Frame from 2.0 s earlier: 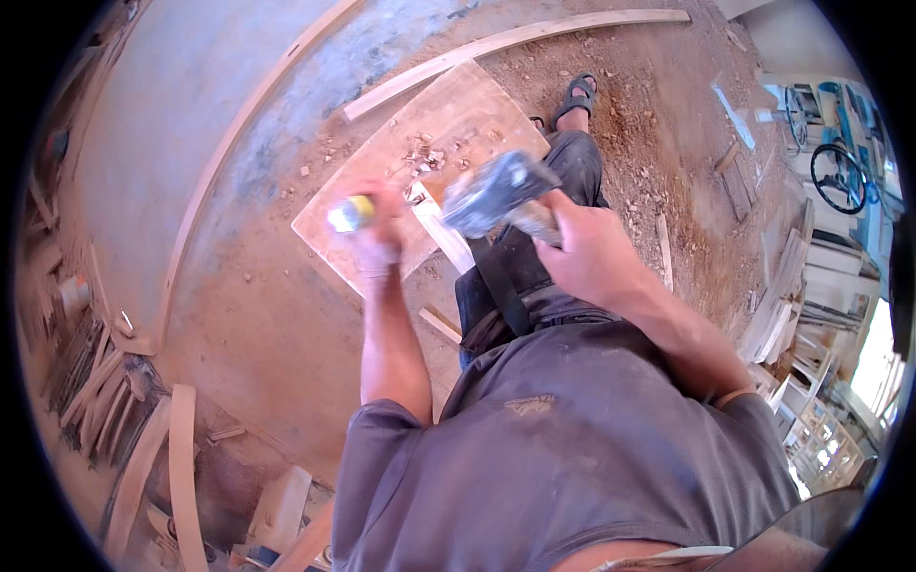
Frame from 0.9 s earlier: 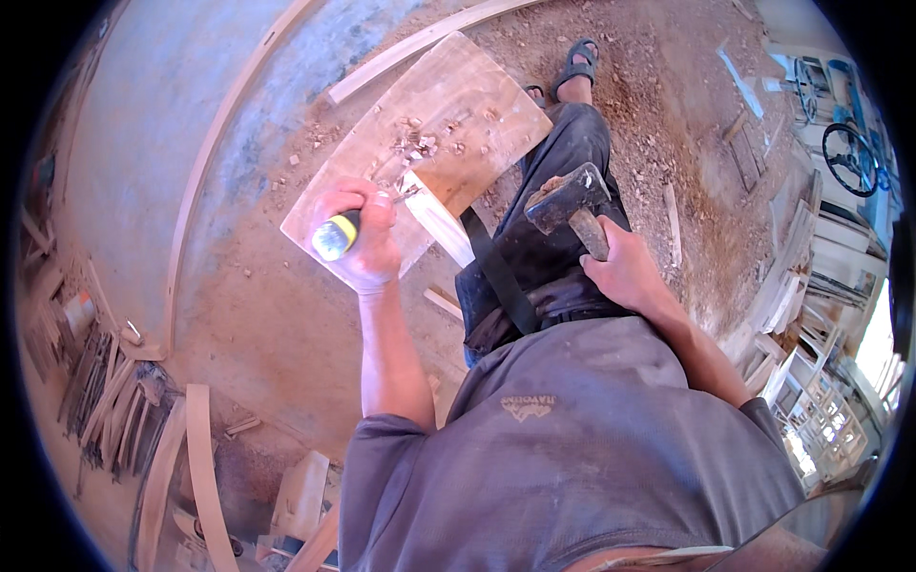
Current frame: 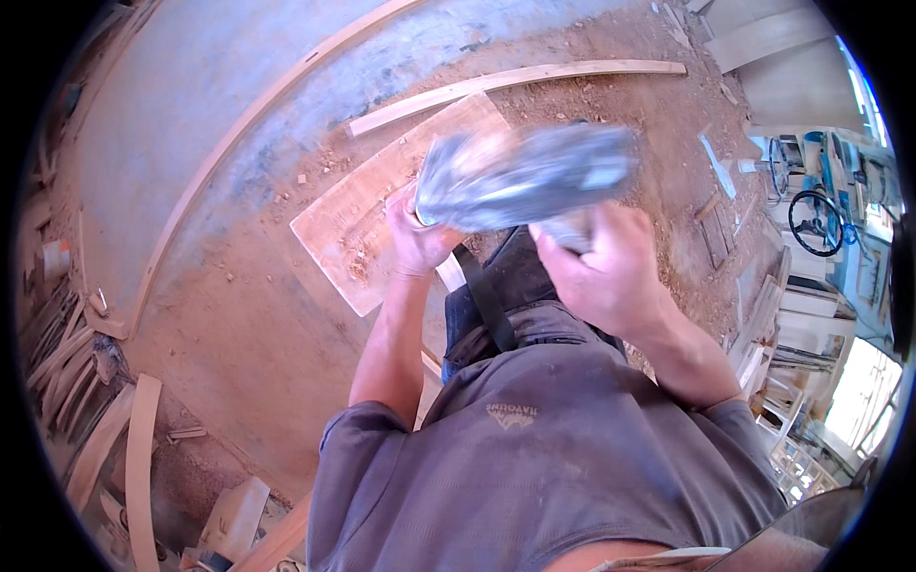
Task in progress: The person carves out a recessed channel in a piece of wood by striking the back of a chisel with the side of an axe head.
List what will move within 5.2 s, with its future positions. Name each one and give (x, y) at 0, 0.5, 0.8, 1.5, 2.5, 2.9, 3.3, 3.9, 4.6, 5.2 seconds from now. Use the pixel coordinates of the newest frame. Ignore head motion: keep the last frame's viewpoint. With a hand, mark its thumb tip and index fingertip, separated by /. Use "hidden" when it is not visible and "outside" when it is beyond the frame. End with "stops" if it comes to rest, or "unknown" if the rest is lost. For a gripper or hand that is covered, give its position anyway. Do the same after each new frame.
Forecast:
chisel with black and yellow handle: (426, 212) (338, 225) (356, 215) hidden (413, 229) (362, 208) (333, 201) (413, 202) (349, 183) (385, 214)
short axe with wooden handle: (544, 197) (551, 234) (556, 254) (453, 205) (541, 197) (473, 225) (576, 270) (554, 268) (539, 247) (535, 245)
left hand: (464, 203)/(456, 188) (317, 207)/(305, 218) (357, 196)/(345, 206) (445, 205)/(432, 188) (438, 214)/(428, 212) (380, 192)/(375, 200) (350, 177)/(349, 178) (406, 212)/(405, 204) (342, 147)/(329, 154) (415, 191)/(404, 194)
right hand: (540, 236)/(553, 203) (557, 275)/(565, 247) (561, 293)/(567, 268) (512, 227)/(504, 203) (546, 240)/(548, 210) (523, 248)/(516, 222) (578, 309)/(586, 286) (563, 307)/(568, 286) (551, 293)/(551, 279) (543, 289)/(545, 273)

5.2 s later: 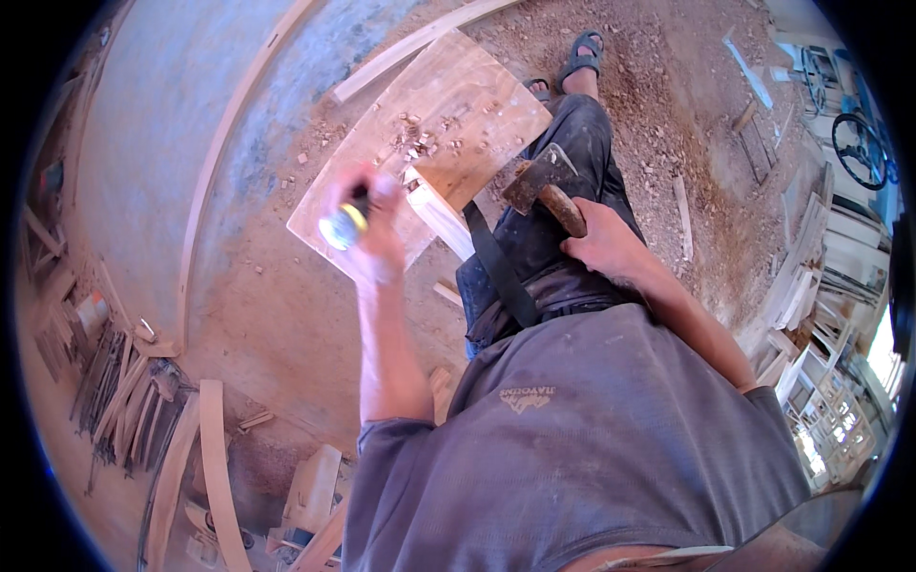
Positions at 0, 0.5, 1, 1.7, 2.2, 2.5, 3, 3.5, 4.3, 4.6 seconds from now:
chisel with black and yellow handle: (358, 212) (481, 249) (477, 254) (465, 250) (459, 207) (449, 213) (409, 193) (299, 278) (359, 225) (354, 225)
short axe with wooden handle: (551, 193) (557, 194) (573, 192) (577, 198) (577, 254) (527, 186) (504, 163) (562, 180) (568, 190) (491, 230)
left hand: (385, 176)/(375, 181) (525, 217)/(500, 229) (510, 215)/(492, 237) (490, 213)/(476, 231) (478, 169)/(463, 190) (473, 179)/(461, 191) (463, 159)/(439, 152) (308, 247)/(309, 257) (373, 190)/(376, 205) (419, 174)/(412, 189)
right hand: (567, 244)/(568, 223) (573, 247)/(573, 227) (582, 248)/(581, 223) (581, 247)/(589, 221) (575, 259)/(572, 254) (551, 223)/(555, 196) (524, 216)/(524, 172) (581, 232)/(590, 197) (577, 242)/(584, 207) (526, 225)/(514, 205)

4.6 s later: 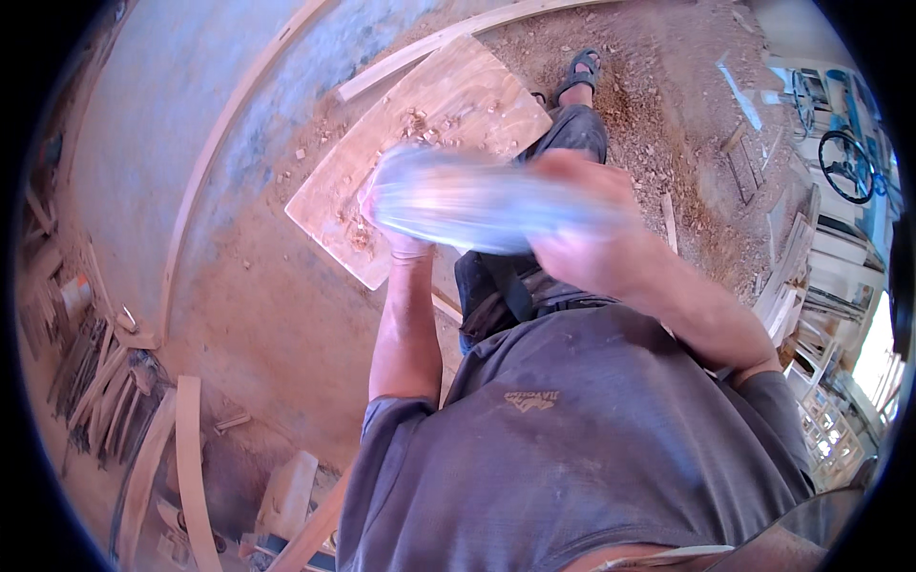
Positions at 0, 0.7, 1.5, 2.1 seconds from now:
chisel with black and yellow handle: (358, 206) (347, 206) (322, 230) (371, 199)
short axe with wooden handle: (501, 204) (558, 177) (494, 173) (524, 161)
left hand: (427, 161)/(419, 175) (355, 182)/(345, 193) (341, 201)/(334, 205) (391, 171)/(389, 177)
right hand: (534, 203)/(525, 180) (565, 229)/(573, 196) (525, 224)/(529, 186) (530, 215)/(534, 173)

